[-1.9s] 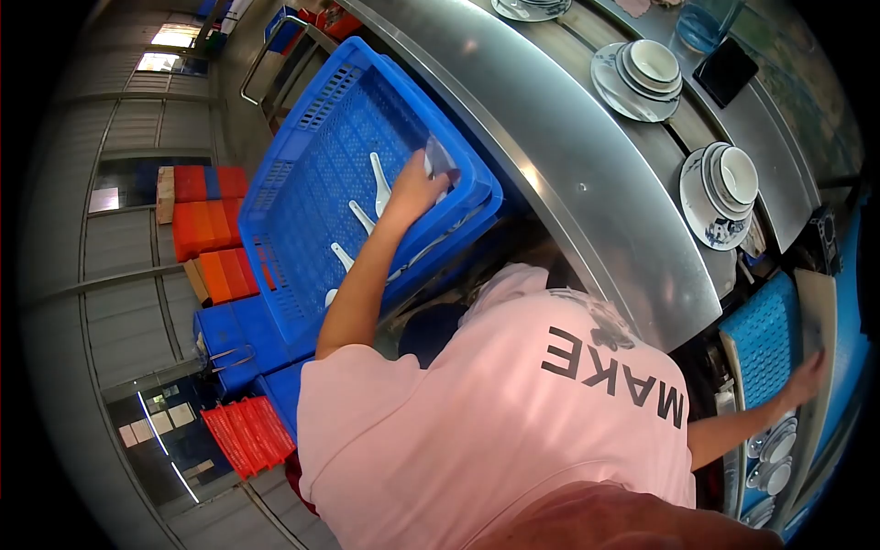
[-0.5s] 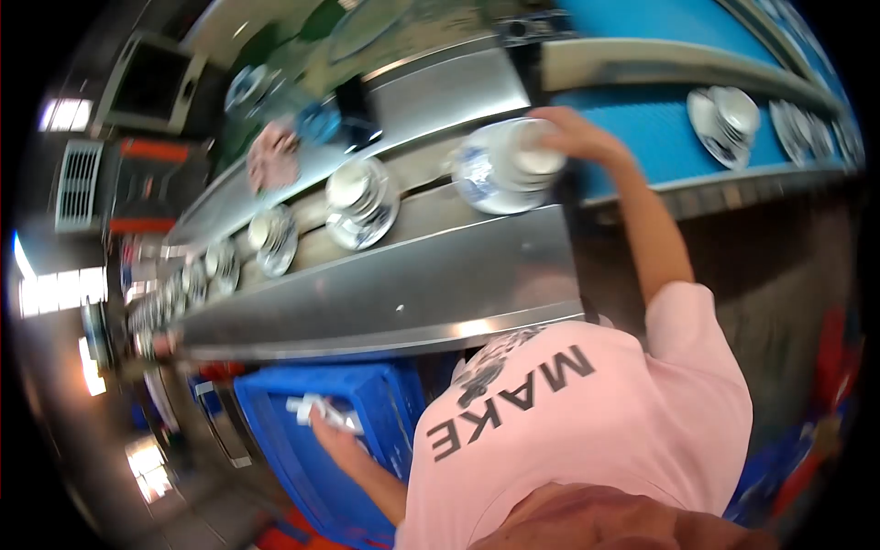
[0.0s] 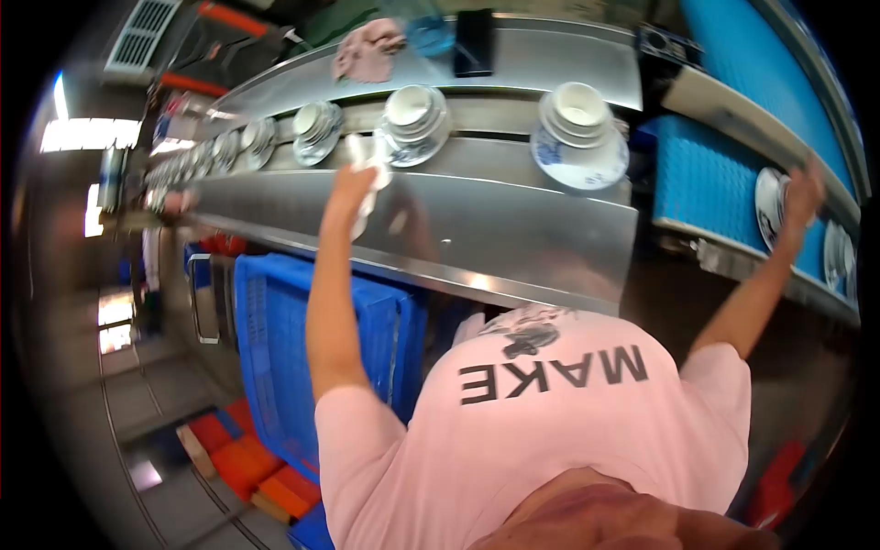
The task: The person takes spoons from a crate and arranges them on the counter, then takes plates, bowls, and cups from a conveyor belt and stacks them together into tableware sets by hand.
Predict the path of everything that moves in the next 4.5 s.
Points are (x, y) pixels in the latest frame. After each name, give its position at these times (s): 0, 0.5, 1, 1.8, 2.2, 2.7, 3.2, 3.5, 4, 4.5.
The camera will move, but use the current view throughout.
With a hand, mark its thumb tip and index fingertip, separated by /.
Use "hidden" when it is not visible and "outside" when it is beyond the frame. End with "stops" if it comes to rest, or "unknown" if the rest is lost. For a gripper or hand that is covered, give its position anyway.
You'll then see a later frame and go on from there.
stacked tableware set: (774, 209) (751, 204) (595, 152) (505, 125) stops
stacked tableware set: (839, 257) (839, 257) (839, 257) (839, 257) (779, 212) (742, 201) (593, 193) (591, 183) (614, 146) (614, 146)
bunch of white ceramic spoons: (367, 172) (380, 160) (463, 138) (478, 144) (554, 163) hidden hidden hidden hidden hidden
white ceramic spoon: (343, 342) (343, 342) (343, 342) (343, 342) (343, 342) (343, 342) (343, 342) (343, 342) (434, 341) (483, 191)
white ceramic spoon: (349, 373) (349, 373) (349, 373) (349, 373) (349, 373) (349, 373) (349, 373) (349, 373) (441, 349) (495, 211)
left hand: (373, 170)/(371, 176) (386, 149)/(389, 148) (466, 130)/(470, 127) (487, 160)/(483, 153) (551, 164)/(554, 152) (391, 192)/(386, 189) (369, 332)/(360, 335) (421, 387)/(401, 373) (445, 350)/(435, 346) (506, 195)/(494, 192)
right hand: (799, 166)/(809, 151) (774, 213)/(773, 194) (624, 135)/(616, 110) (747, 158)/(751, 150) (794, 212)/(797, 222) (767, 201)/(770, 195) (644, 141)/(638, 125) (623, 137)/(621, 124) (741, 141)/(747, 133) (797, 209)/(806, 214)

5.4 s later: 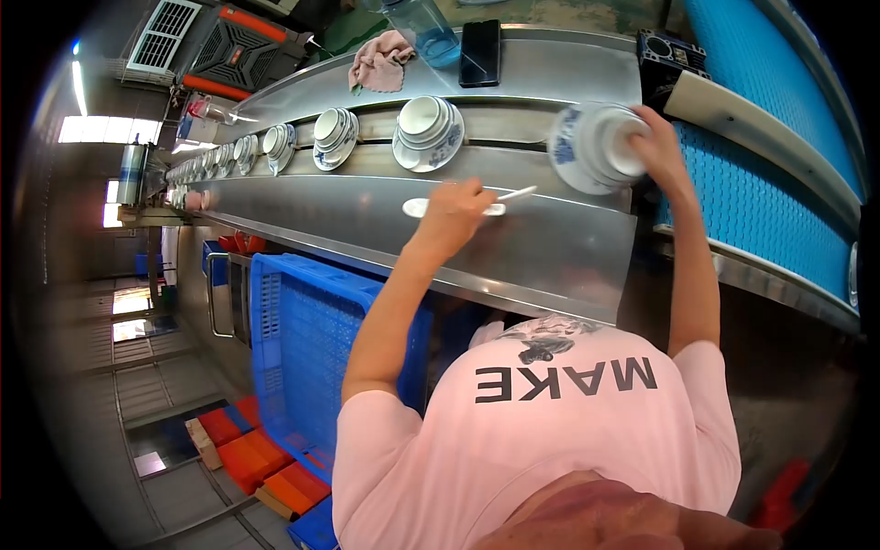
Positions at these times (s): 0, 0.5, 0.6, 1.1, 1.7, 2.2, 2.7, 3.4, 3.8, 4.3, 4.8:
stacked tableware set: (598, 147) (439, 127) stops
stacked tableware set: hidden hidden hidden hidden hidden (845, 232) (838, 245) (689, 174) (540, 150) (503, 161) (503, 161)
blue perforated plastic crate: (323, 357) (323, 357) (323, 357) (323, 357) (323, 357) (323, 357) (323, 357) (323, 357) (323, 357) (323, 357) (357, 354)
white ceramic spoon: (454, 208) (462, 221) (506, 228) (448, 266) stops
white ceramic spoon: (481, 205) (491, 206) (511, 223) (459, 237) stops
white ceramic spoon: hidden hidden hidden (377, 424) (368, 406) (353, 432) (340, 454) (343, 329) (334, 273) (464, 272) (464, 272)
white ceramic spoon: hidden hidden hidden hidden hidden hidden hidden hidden (342, 285) (460, 206) (460, 206)
left hand: (481, 211)/(489, 201) (494, 217)/(491, 203) (500, 238)/(496, 219) (350, 393)/(339, 391) (374, 411)/(370, 405) (351, 408)/(349, 406) (347, 467)/(343, 469) (345, 341)/(353, 343) (327, 293)/(332, 297) (393, 287)/(380, 266) (329, 479)/(329, 482)
right hand: (634, 135)/(630, 109) (658, 225)/(648, 221) (657, 271)/(646, 269) (644, 276)/(645, 271) (651, 278)/(653, 274) (745, 235)/(738, 227) (829, 232)/(829, 227) (731, 176)/(726, 152) (574, 122)/(570, 102) (704, 176)/(707, 160) (700, 178)/(699, 157)

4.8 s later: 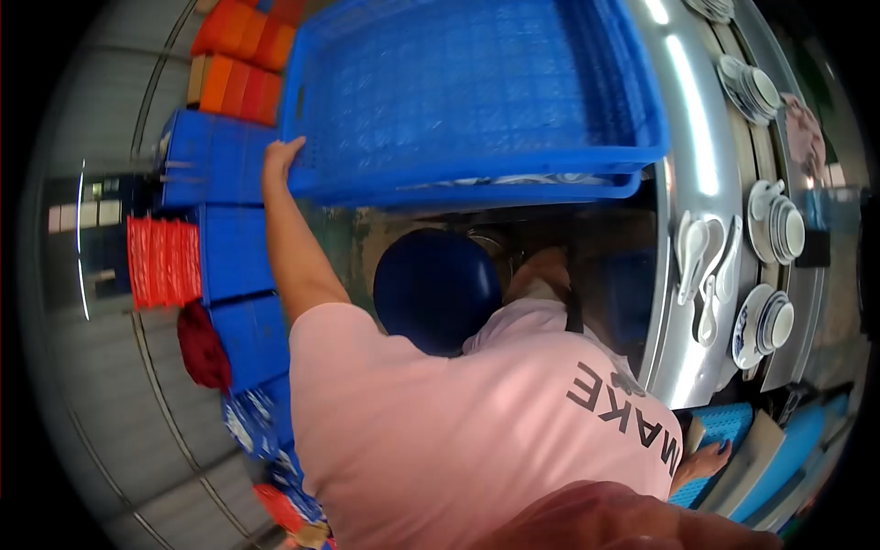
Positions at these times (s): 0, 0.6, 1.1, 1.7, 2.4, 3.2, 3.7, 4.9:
stacked tableware set: hidden hidden hidden hidden (667, 540) (721, 497) (700, 375) (694, 372)
blue perforated plastic crate: (467, 96) (386, 236) (342, 359) (300, 403) hidden hidden hidden hidden
left hand: (302, 140)/(294, 141) (363, 345)/(360, 338) (377, 404)/(383, 400) (304, 396)/(303, 397) (399, 331)/(405, 314) (733, 276)/(763, 280) (720, 198)/(742, 214) (731, 167)/(738, 163)
right hand: (721, 446)/(730, 441) (723, 432)/(733, 424) (660, 403)/(671, 396) (697, 456)/(700, 461) outside (712, 527)/(728, 512) (723, 419)/(739, 408) (647, 362)/(666, 360)

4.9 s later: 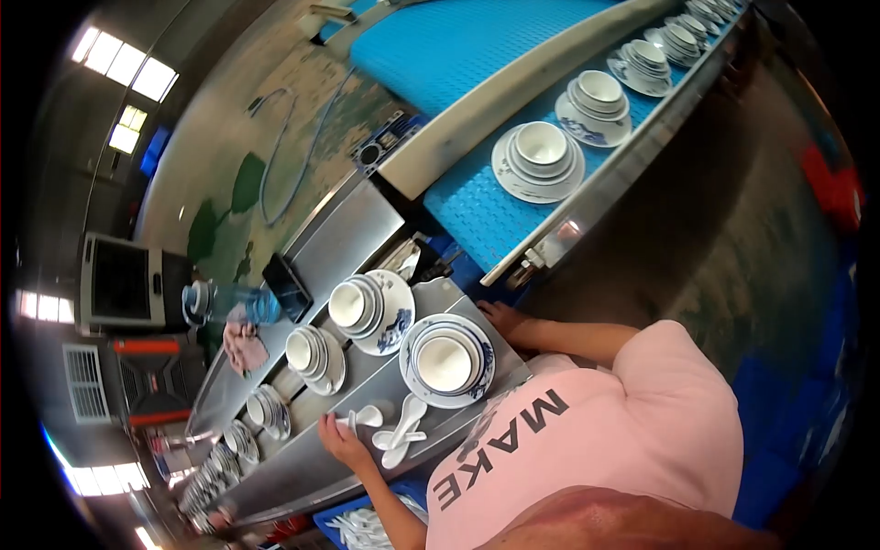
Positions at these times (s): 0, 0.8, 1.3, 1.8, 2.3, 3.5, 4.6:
stacked tableware set: (538, 161) (506, 188) (468, 233) (370, 316) (295, 388) stops
stacked tableware set: (594, 107) (594, 107) (594, 107) (594, 107) (594, 107) (408, 285) (408, 276)
stacked tableware set: (641, 66) (641, 66) (641, 66) (641, 66) (641, 66) (641, 66) (513, 191)
white ceramic spoon: (408, 417) (408, 417) (408, 417) (408, 417) (408, 417) (408, 417) (387, 408)
white ceramic spoon: (363, 417) (363, 417) (363, 417) (362, 421) (318, 392) hidden hidden
left hand: (340, 427)/(333, 418) (339, 429)/(331, 420) (336, 427)/(329, 419) (361, 425)/(339, 414) (331, 395)/(319, 390) (350, 364)/(345, 354) (376, 423)/(375, 420)
right hand: (489, 336)/(476, 323) (502, 167)/(484, 156) (481, 189)/(464, 175) (412, 235)/(401, 223) (427, 207)/(410, 189) (408, 249)/(400, 237) (491, 190)/(481, 177)

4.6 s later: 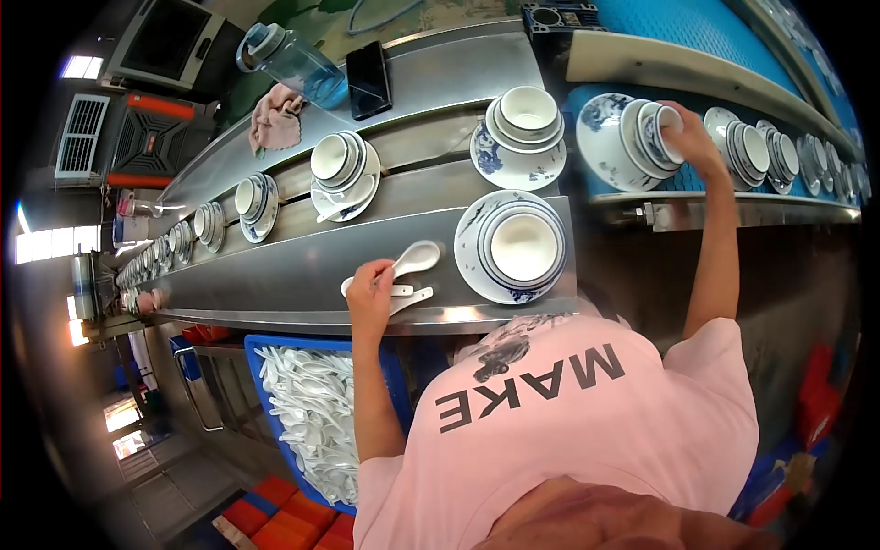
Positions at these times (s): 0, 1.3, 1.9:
stacked tableware set: (630, 140) (518, 150) (518, 150)
stacked tableware set: (736, 148) (680, 148) (602, 145)
white ceramic spoon: (378, 289) (395, 267) (401, 243)
left hand: (389, 271)/(388, 267) (400, 278)/(390, 272) (374, 226)/(386, 229)
right hand: (659, 127)/(653, 110) (696, 132)/(689, 108) (629, 126)/(621, 111)

